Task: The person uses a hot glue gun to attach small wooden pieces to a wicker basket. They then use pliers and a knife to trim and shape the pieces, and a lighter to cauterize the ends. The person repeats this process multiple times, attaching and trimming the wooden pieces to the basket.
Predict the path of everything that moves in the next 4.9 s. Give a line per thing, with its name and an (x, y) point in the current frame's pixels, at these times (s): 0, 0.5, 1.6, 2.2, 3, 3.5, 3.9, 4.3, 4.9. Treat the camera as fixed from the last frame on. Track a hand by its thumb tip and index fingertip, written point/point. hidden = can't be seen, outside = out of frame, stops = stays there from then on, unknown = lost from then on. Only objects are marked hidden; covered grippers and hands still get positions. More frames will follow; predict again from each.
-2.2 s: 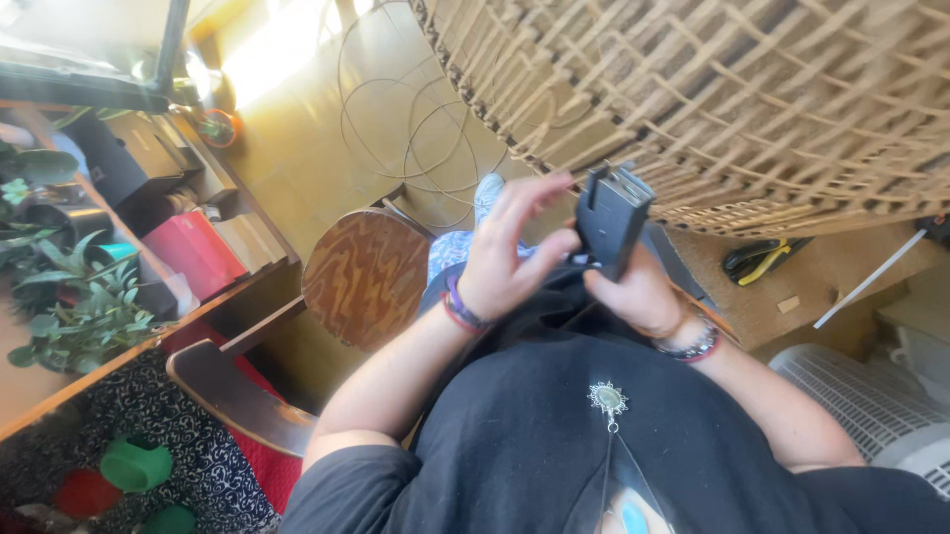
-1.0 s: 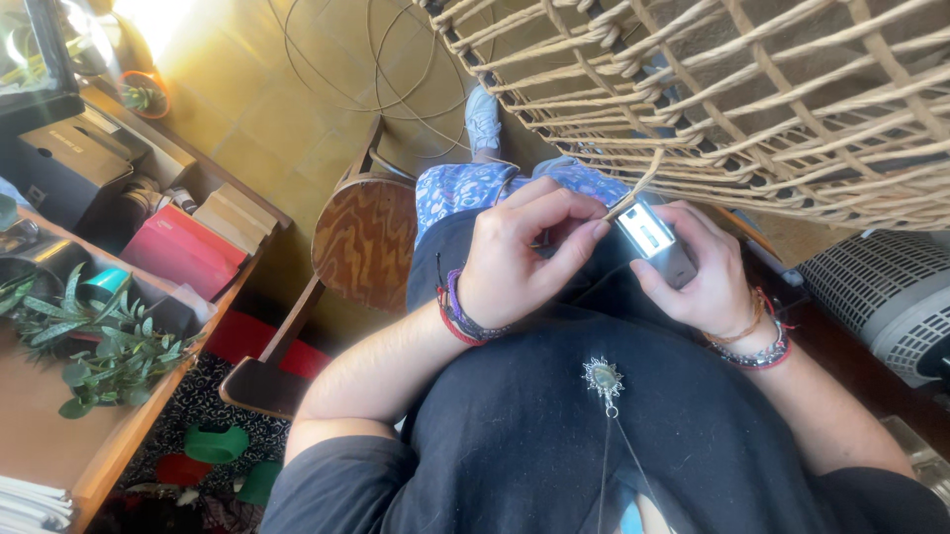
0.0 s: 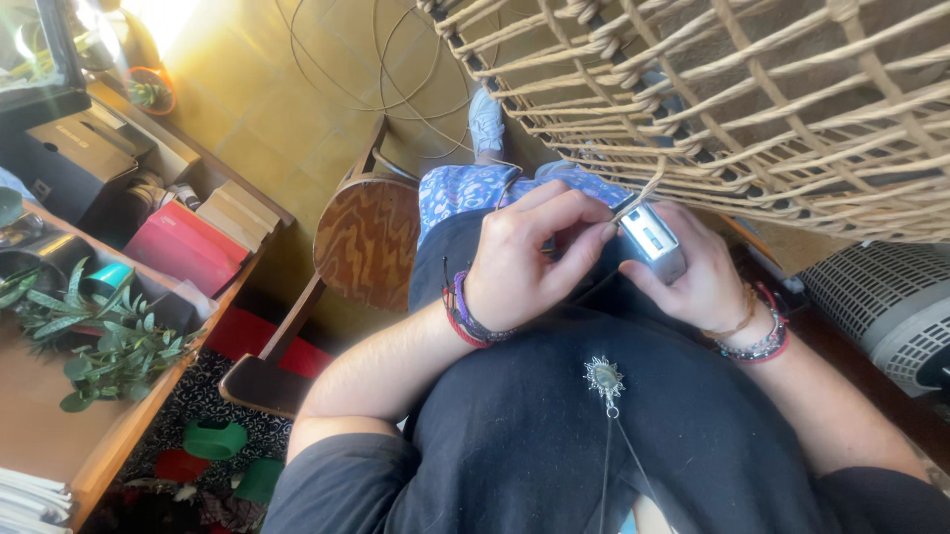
black metal plier stapler: (652, 242) (657, 250) (793, 302) (907, 273) (852, 177) (852, 177) hidden hidden hidden
yellow-handled needle-nose pliers: (820, 183) (820, 183) (820, 183) (820, 183) (792, 248) (670, 251) (660, 249) (658, 236) (641, 226)
long tan wicker cord: (635, 202) (631, 205) hidden hidden hidden (641, 210) (634, 224) (640, 223) (653, 216)
left hand: (609, 227)/(608, 229) (612, 225)/(613, 217) (756, 257)/(753, 257) (826, 194)/(870, 140) (894, 331)/(911, 284) (641, 238)/(619, 215) (612, 245)/(617, 231) (618, 243)/(619, 231) (618, 251)/(613, 248)
right hand: (621, 257)/(640, 219) (627, 265)/(639, 227) (751, 314)/(768, 284) (873, 283)/(846, 269) (796, 345)/(824, 287) (695, 336)/(670, 293) (661, 291)/(632, 270) (624, 265)/(622, 240) (607, 234)/(608, 210)

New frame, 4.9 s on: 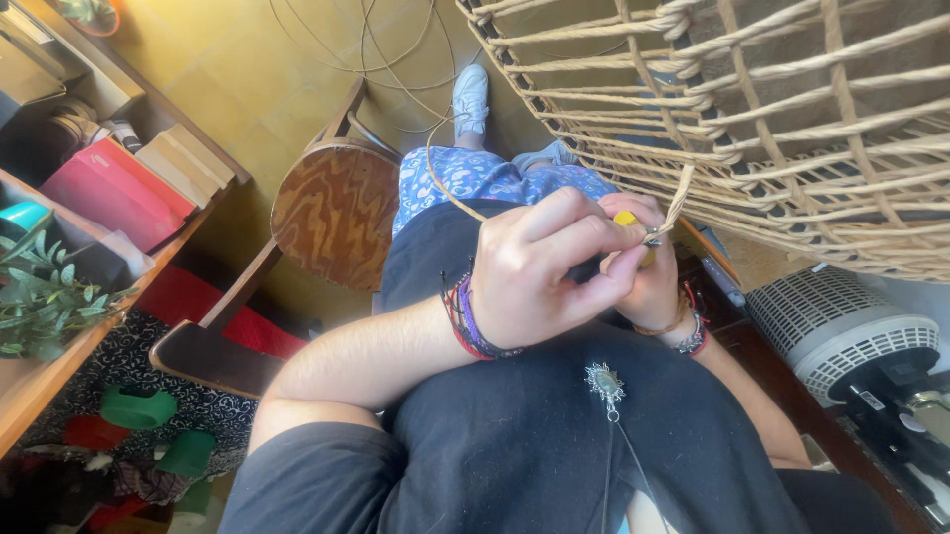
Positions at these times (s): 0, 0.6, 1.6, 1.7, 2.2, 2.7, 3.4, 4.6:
yellow-handled needle-nose pliers: (632, 228) (628, 227) (619, 226) (621, 224) (682, 261) (689, 250) (701, 264) (680, 251)
long tan wicker cord: (669, 220) (673, 222) (671, 224) (670, 219) (657, 224) (648, 215) (638, 218) (634, 214)
left hand: (638, 254)/(631, 250) (646, 262)/(632, 259) (641, 260)/(629, 258) (666, 251)/(642, 251) (649, 259)/(675, 246) (626, 240)/(638, 220) (623, 252)/(624, 234) (617, 241)/(618, 231)
right hand: (607, 233)/(611, 207) (626, 220)/(592, 199) (581, 245)/(584, 214) (579, 250)/(584, 218) (671, 269)/(668, 234) (698, 296)/(686, 228) (735, 309)/(733, 251) (709, 307)/(711, 248)

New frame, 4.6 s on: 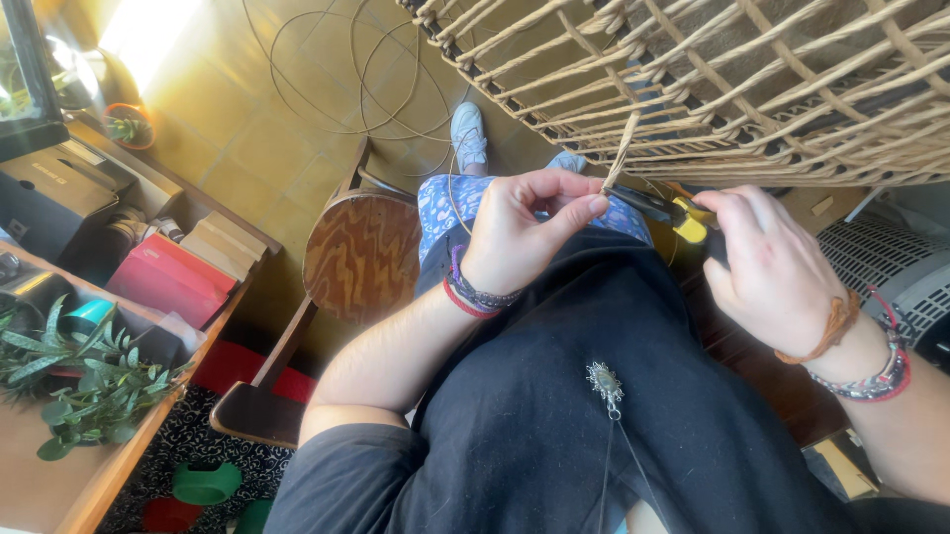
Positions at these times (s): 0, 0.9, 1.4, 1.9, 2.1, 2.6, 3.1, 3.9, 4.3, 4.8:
yellow-handled needle-nose pliers: (684, 218) (700, 213) (738, 236) (739, 252) (749, 254) (816, 256) (848, 129) hidden hidden (829, 149)
small flat tan piece: hidden hidden hidden hidden hidden hidden (897, 191) outside outside outside
long tan wicker cord: (613, 175) (624, 170) (663, 169) (675, 171) (698, 168) hidden hidden hidden hidden hidden
left hand: (604, 204)/(604, 196) (624, 204)/(609, 194) (664, 198)/(666, 189) (682, 195)/(676, 185) (710, 198)/(703, 197) (897, 247)/(893, 239) (863, 158)/(912, 127) outside outside outside
right hand: (719, 258)/(705, 199) (736, 261)/(727, 189) (758, 279)/(754, 217) (759, 290)/(756, 234) (774, 295)/(773, 239) (825, 282)/(848, 252) (901, 274)/(899, 255) outside outside outside

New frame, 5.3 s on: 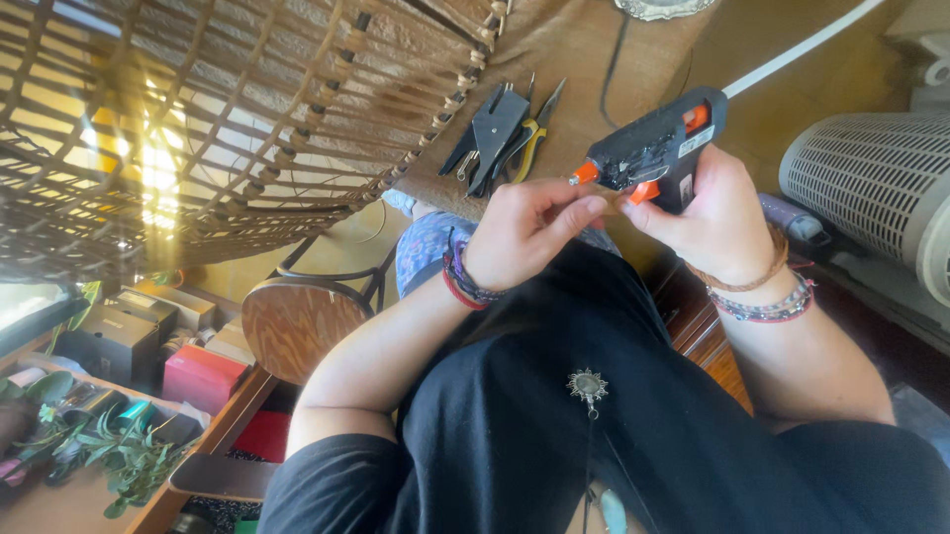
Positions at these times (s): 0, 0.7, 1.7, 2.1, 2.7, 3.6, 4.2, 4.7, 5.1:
black and orange hot glue gun: (658, 145) (669, 212) (665, 206) (663, 206) (660, 203) (619, 213) (581, 208) (581, 212) (589, 209)
small flat tan piece: (607, 202) (555, 233) (551, 231) (550, 231) (552, 230) (538, 209) stops
left hand: (600, 206)/(608, 216) (538, 236)/(550, 262) (534, 233)/(542, 263) (533, 231)/(540, 262) (539, 229)/(543, 262) (520, 206)/(524, 239) (510, 206)/(514, 241) stops
right hand: (618, 202)/(647, 177) (681, 218)/(724, 193) (697, 221)/(749, 216) (697, 222)/(732, 215) (699, 212)/(725, 188) (676, 241)/(682, 193) (650, 216)/(674, 174) stops

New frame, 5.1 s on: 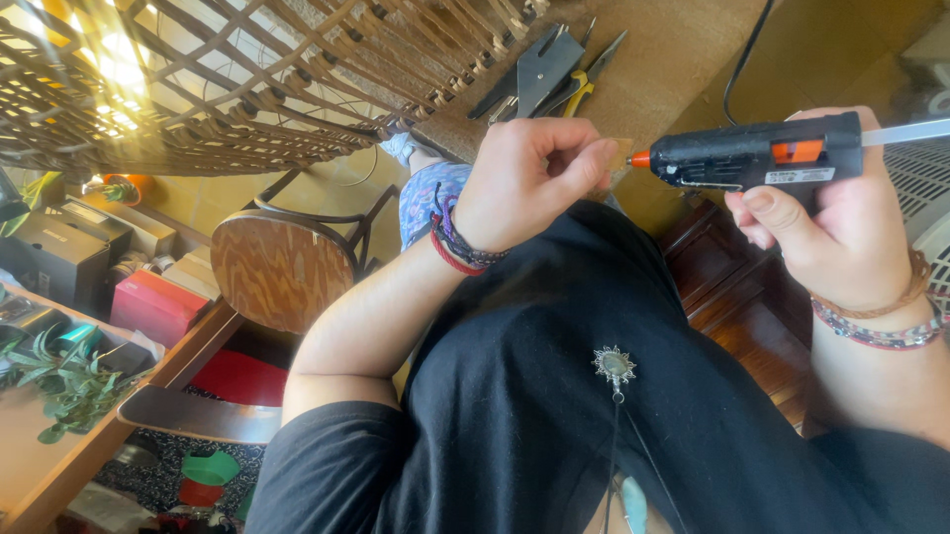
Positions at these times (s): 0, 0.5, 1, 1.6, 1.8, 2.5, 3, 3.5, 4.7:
black and orange hot glue gun: (754, 153) (759, 149) (785, 132) (772, 14) outside (436, 34) hidden hidden hidden
small flat tan piece: (619, 153) (619, 159) (641, 162) (634, 82) (609, 66) (273, 205) (5, 221) outside (7, 175)
long tan wicker cord: hidden hidden hidden hidden hidden hidden (34, 171) (71, 173) (73, 188)
left hand: (612, 147)/(600, 191) (614, 153)/(601, 196) (630, 153)/(614, 195) (620, 83)/(632, 103) (600, 71)/(614, 70) (264, 206)/(280, 203) outside/(15, 212) outside outside/(13, 164)
right hand: (754, 189)/(798, 140) (752, 186)/(797, 144) (762, 171)/(800, 133) (738, 64)/(769, 2) outside (357, 215)/(340, 201) (71, 214)/(47, 169) (84, 182)/(100, 189) (99, 209)/(120, 225)

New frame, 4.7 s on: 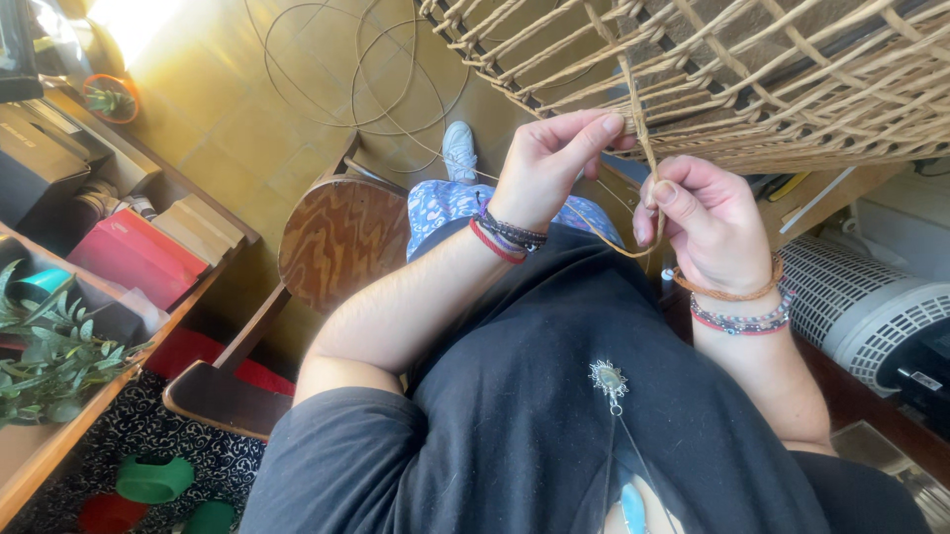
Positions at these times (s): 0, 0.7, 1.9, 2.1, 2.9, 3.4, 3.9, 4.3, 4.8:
long tan wicker cord: (649, 154) (642, 152) (629, 153) (628, 150) (620, 155) (619, 158) hidden hidden hidden
left hand: (620, 121)/(629, 114) (627, 123)/(638, 108) (643, 127)/(639, 106) (597, 114)/(637, 103) (634, 123)/(626, 117) (623, 130)/(643, 143) (630, 208)/(621, 208) (771, 224)/(741, 223) (778, 224)/(779, 220)
right hand: (657, 182)/(651, 202) (649, 182)/(643, 200) (628, 179)/(621, 200) (627, 186)/(624, 198) (611, 185)/(614, 204) (608, 194)/(614, 199) (732, 249)/(743, 230) (863, 287)/(865, 279) (856, 282)/(857, 276)

